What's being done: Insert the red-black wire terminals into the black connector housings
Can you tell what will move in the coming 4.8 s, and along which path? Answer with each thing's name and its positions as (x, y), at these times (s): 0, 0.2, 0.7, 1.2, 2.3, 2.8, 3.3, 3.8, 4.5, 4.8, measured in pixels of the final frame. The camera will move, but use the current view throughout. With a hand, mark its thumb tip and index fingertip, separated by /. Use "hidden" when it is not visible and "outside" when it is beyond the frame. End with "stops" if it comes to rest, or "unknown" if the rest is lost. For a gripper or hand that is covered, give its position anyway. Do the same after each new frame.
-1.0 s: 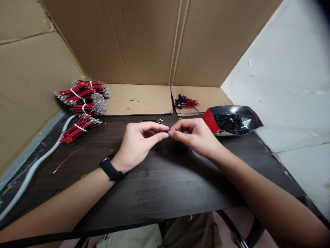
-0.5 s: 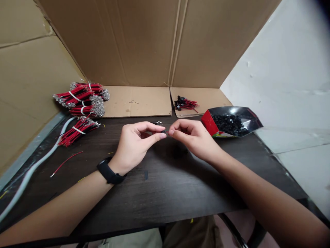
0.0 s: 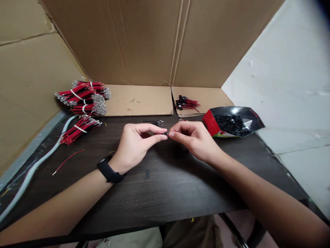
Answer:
black connector housing: (166, 134) (166, 134) (161, 127) (183, 91) hidden hidden hidden hidden hidden hidden
red-black wire pair: (170, 134) (169, 135) (170, 127) (192, 93) hidden hidden hidden hidden hidden hidden
black wire with terminal: hidden hidden hidden hidden (154, 132) (158, 134) (161, 135) (164, 135) stops
red wire with terminal: hidden hidden hidden hidden hidden hidden (184, 122) (167, 137) stops
left hand: (168, 137)/(167, 132) (168, 138)/(167, 132) (167, 130)/(163, 124) (147, 123)/(146, 119) (159, 125)/(158, 125) (162, 127)/(160, 129) (165, 128)/(162, 128) (166, 131)/(165, 130) stops
right hand: (169, 133)/(171, 139) (168, 134)/(170, 140) (171, 129)/(169, 122) (194, 96)/(191, 95) (191, 124)/(185, 125) (192, 124)/(187, 126) (183, 122)/(180, 121) (164, 136)/(166, 132) (164, 136)/(166, 135) (165, 137)/(166, 135)

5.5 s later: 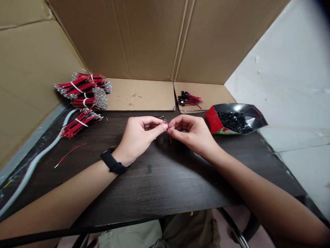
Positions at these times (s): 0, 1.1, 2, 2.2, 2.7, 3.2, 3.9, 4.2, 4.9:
black wire with terminal: (168, 130) (167, 125) (181, 118) (180, 119) (176, 127) stops
red wire with terminal: (170, 134) (169, 130) (182, 120) (181, 120) (177, 128) stops
black connector housing: hidden hidden (177, 146) (173, 135) (167, 124) (168, 126) (167, 124) (168, 125) (169, 127)
left hand: (170, 126)/(168, 126) (161, 125)/(160, 120) (175, 146)/(177, 147) (172, 137)/(174, 136) (169, 127)/(169, 122) (171, 128)/(169, 124) (170, 126)/(168, 123) (171, 127)/(169, 123) (171, 129)/(170, 123)
right hand: (167, 133)/(169, 129) (162, 129)/(166, 128) (180, 120)/(181, 121) (180, 122)/(180, 124) (178, 132)/(177, 132) stops

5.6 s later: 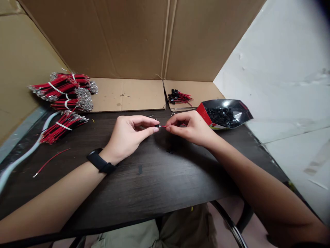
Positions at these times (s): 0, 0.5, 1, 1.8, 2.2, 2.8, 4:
black wire with terminal: (165, 126) (164, 126) (164, 126) (165, 125) (167, 128) (176, 133) (180, 135)
red wire with terminal: (166, 127) (164, 127) (165, 128) (166, 126) (168, 128) (176, 134) (180, 136)
left hand: (160, 129)/(160, 123) (161, 130)/(160, 125) (161, 130)/(159, 124) (161, 129)/(159, 123) (159, 131)/(159, 128) (140, 119)/(141, 121) (142, 116)/(143, 117)
right hand: (169, 129)/(167, 131) (165, 128)/(164, 130) (166, 128)/(164, 130) (167, 125)/(166, 127) (168, 129)/(166, 130) (178, 133)/(174, 134) (187, 89)/(188, 91)

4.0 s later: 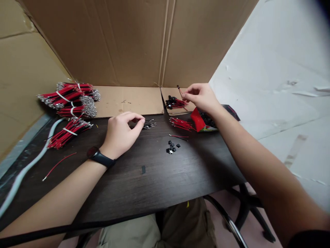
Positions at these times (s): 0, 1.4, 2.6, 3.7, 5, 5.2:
red-black wire pair: (182, 96) (179, 142) stops
black connector housing: (178, 86) (169, 139) stops
left hand: (144, 120)/(145, 122) (172, 140)/(169, 138) (170, 141)/(170, 139) stops
right hand: (183, 96)/(184, 98) (184, 142)/(184, 141) (187, 139)/(186, 140) stops

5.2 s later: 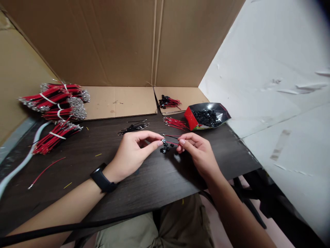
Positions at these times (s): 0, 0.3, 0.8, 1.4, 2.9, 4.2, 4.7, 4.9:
red-black wire pair: (173, 143) (173, 143) (173, 144) (174, 146) (174, 145) (174, 147) (173, 149) (172, 151)
black connector housing: (163, 141) (163, 140) (162, 142) (163, 144) (163, 143) (167, 147) stops
left hand: (164, 142)/(165, 140) (164, 142)/(164, 138) (163, 144)/(164, 139) (165, 146)/(165, 142) (165, 146)/(165, 142) (165, 149)/(168, 147) (167, 151)/(169, 148) (169, 152)/(169, 148)
right hand: (179, 139)/(178, 140) (179, 140)/(178, 141) (179, 140)/(178, 141) (179, 141)/(178, 142) (175, 148)/(175, 143) (173, 148)/(174, 152) (172, 149)/(173, 154) (171, 150)/(170, 155)

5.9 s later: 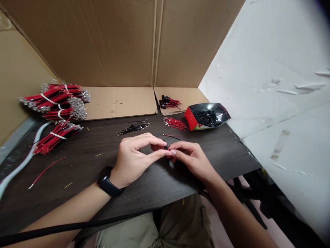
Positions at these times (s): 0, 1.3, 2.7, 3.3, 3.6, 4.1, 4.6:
red-black wire pair: (172, 152) (174, 144) (174, 141) (174, 141) (174, 140) stops
black connector housing: (167, 147) (164, 143) (161, 142) (161, 141) stops
left hand: (169, 152)/(167, 148) (163, 146)/(166, 141) (163, 144)/(163, 139) (163, 143)/(162, 139) stops
right hand: (169, 152)/(167, 153) (177, 144)/(174, 147) (179, 142)/(178, 137) (182, 139)/(181, 135) stops

